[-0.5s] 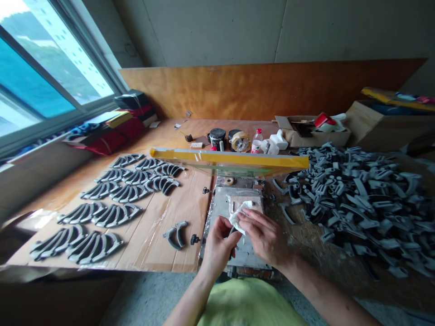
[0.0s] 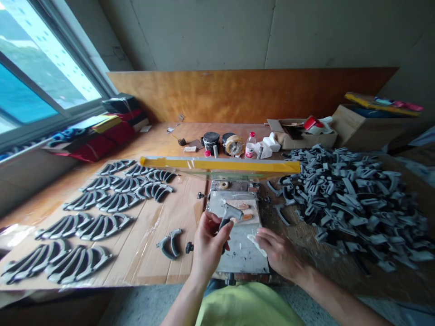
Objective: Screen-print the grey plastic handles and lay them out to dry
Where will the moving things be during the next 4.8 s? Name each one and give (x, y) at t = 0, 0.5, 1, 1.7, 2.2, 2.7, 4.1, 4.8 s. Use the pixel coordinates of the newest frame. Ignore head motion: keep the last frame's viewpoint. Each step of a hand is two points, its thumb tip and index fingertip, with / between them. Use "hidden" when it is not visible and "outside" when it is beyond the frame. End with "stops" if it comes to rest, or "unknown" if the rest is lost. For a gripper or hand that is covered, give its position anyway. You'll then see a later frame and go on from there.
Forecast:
screen-printing frame with green mesh and yellow tape: (224, 168) (224, 168) (224, 168) (224, 168) (224, 168) (224, 168) (223, 223) (221, 230)
white wiping cloth: (257, 243) (240, 218) (274, 219) (278, 205) (256, 162) (256, 162) hidden hidden
grey plastic handle: (228, 215) (233, 227) (237, 208) (244, 208) (258, 226) hidden hidden hidden
left hand: (233, 222)/(217, 225) (243, 225)/(230, 228) (238, 213)/(225, 213) (248, 212)/(236, 213) (263, 228)/(258, 232) unknown
right hand: (265, 239)/(252, 238) (250, 224)/(237, 217) (284, 215)/(270, 210) (283, 198)/(273, 195) (280, 173)/(278, 168) (286, 176)/(284, 175) (261, 194)/(258, 190) (240, 193)/(239, 192)

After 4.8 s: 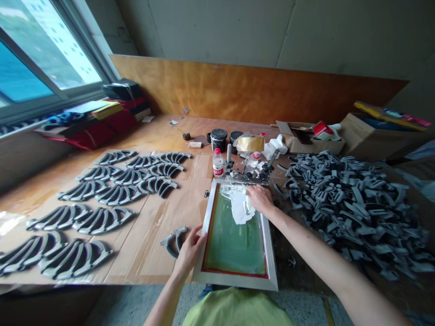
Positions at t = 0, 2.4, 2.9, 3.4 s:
screen-printing frame with green mesh and yellow tape: (236, 233) (248, 170) (248, 170) (242, 232)
grey plastic handle: hidden (288, 214) (245, 213) hidden
right hand: (250, 194)/(249, 194) (292, 217)/(289, 214) (248, 215)/(243, 213) (274, 194)/(270, 187)

